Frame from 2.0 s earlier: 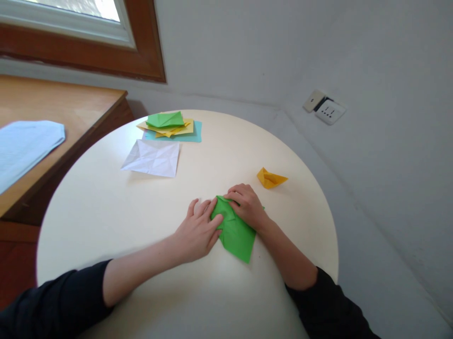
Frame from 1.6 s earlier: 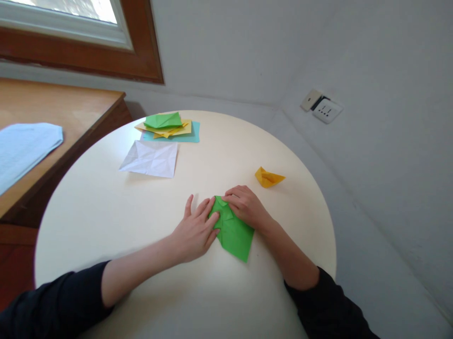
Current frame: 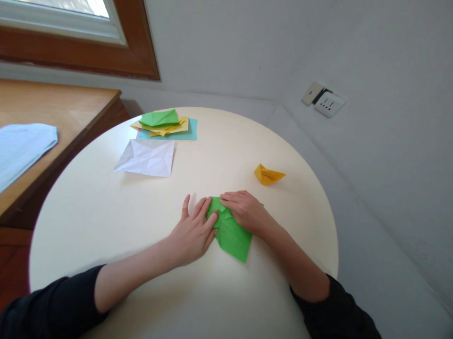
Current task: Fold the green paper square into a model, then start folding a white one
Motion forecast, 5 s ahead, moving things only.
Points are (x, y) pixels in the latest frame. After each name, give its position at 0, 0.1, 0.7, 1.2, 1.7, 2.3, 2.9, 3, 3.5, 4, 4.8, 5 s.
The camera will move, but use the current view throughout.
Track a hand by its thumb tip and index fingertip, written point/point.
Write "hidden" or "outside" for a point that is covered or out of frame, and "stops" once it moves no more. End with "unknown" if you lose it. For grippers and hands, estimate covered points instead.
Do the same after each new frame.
left hand: (217, 228)/(217, 214) (218, 228)/(216, 214) (217, 229)/(217, 218) (217, 229)/(216, 218) (217, 229)/(217, 216) (218, 229)/(217, 213) (218, 230)/(218, 213) (218, 230)/(218, 213) (218, 229)/(220, 205) stops

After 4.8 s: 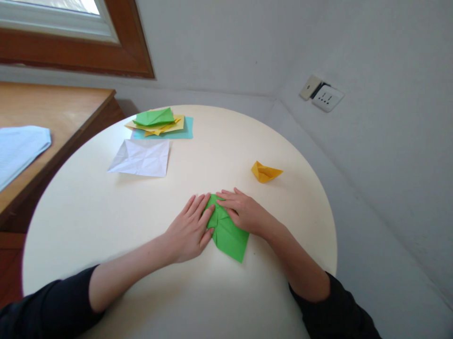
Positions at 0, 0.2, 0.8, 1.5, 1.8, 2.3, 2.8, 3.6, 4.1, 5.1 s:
green origami paper: (229, 225) (230, 225) (230, 225) (227, 220) (222, 206) stops
left hand: (213, 228)/(214, 207) (213, 226)/(214, 206) (212, 219)/(216, 200) (202, 223)/(206, 206) (194, 223)/(203, 208) (184, 236)/(202, 219) (184, 238)/(203, 227) (197, 223)/(199, 229) stops
right hand: (227, 207)/(213, 204) (227, 207)/(212, 204) (225, 208)/(212, 202) (235, 198)/(228, 196) (210, 228)/(212, 218) (211, 221)/(211, 222) (210, 217)/(211, 218) (210, 230)/(213, 220) (216, 227)/(216, 228) (218, 227)/(228, 229)

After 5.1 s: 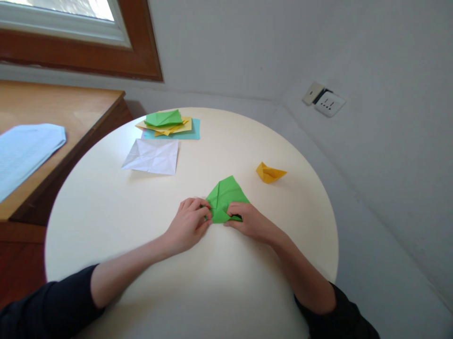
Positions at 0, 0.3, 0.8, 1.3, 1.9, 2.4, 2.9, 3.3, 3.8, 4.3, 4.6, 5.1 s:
left hand: (208, 219)/(210, 223) (209, 221)/(210, 223) (211, 220)/(210, 220) (206, 224)/(217, 219) (208, 232)/(216, 223) (208, 234)/(217, 224) (207, 233)/(216, 225) (204, 233)/(216, 224) (214, 229)/(221, 214) (214, 229)/(219, 215) (214, 236)/(221, 216) (214, 239)/(220, 216)
right hand: (225, 223)/(235, 225) (223, 223)/(237, 224) (221, 215)/(232, 221) (219, 216)/(226, 219) (219, 218)/(228, 220) (219, 218)/(227, 219) (220, 218)/(228, 218) (221, 220)/(229, 215) (222, 220)/(229, 215) (220, 220)/(229, 214) (220, 220)/(229, 214) (232, 220)/(238, 217)

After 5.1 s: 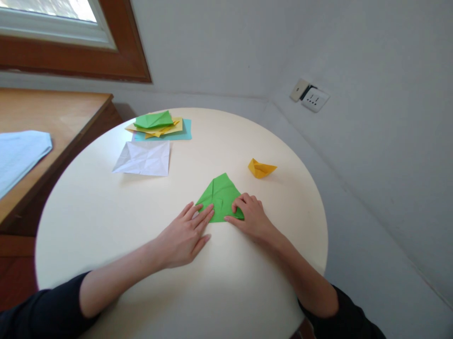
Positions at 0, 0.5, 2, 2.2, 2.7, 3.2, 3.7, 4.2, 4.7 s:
green origami paper: (221, 200) (223, 200) (205, 225) stops
left hand: (209, 236)/(215, 213) (208, 234)/(215, 214) (194, 214)/(203, 213) (195, 213)/(200, 212) (197, 213)/(201, 214) (197, 213)/(199, 217) (195, 213)/(195, 220) (194, 213)/(194, 221) (194, 214)/(203, 213)
right hand: (226, 217)/(233, 213) (253, 216)/(252, 216) (215, 208)/(201, 206) (212, 214)/(201, 207) (207, 210)/(205, 212) (206, 205)/(206, 209) (203, 205)/(205, 207) stops

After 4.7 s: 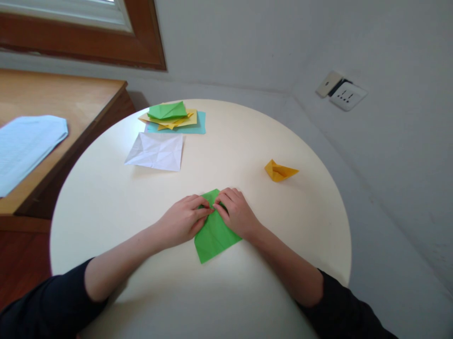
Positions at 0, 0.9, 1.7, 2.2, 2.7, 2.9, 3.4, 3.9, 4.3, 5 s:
left hand: (205, 215)/(214, 214) (205, 220)/(214, 214) (206, 220)/(216, 216) (208, 219)/(218, 213) (219, 223)/(223, 208) (219, 224)/(223, 207) (217, 220)/(221, 209) (204, 211)/(213, 207) (203, 208)/(210, 196) (201, 208)/(208, 210)
right hand: (215, 204)/(216, 207) (226, 200)/(221, 202) (225, 203)/(219, 207) (231, 198)/(226, 199) (237, 198)/(227, 203) (229, 203)/(222, 203) (234, 198)/(228, 194) (228, 200)/(222, 201) stops

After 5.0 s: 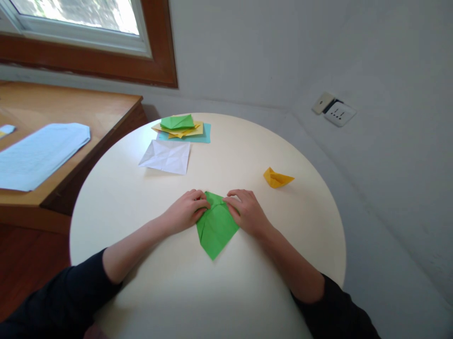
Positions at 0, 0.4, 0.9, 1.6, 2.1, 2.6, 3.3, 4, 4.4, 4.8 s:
green origami paper: (216, 224) (224, 216) (224, 214) (220, 207) (219, 206) (223, 203) (217, 190) (223, 201) (224, 206) (222, 205)
left hand: (204, 208)/(210, 210) (207, 211)/(213, 212) (206, 214)/(208, 207) (206, 203)/(205, 191) (206, 205)/(203, 195) (207, 202)/(205, 189) (206, 194)/(204, 192) (208, 197)/(208, 193) (203, 206)/(211, 200) (199, 190)/(209, 201)
right hand: (228, 203)/(222, 202) (219, 214)/(216, 202) (220, 214)/(216, 202) (218, 210)/(212, 207) (218, 211)/(210, 208) (238, 194)/(233, 190) (235, 192)/(232, 183) (236, 194)/(235, 193) (237, 196)/(238, 198) (237, 201)/(238, 200)

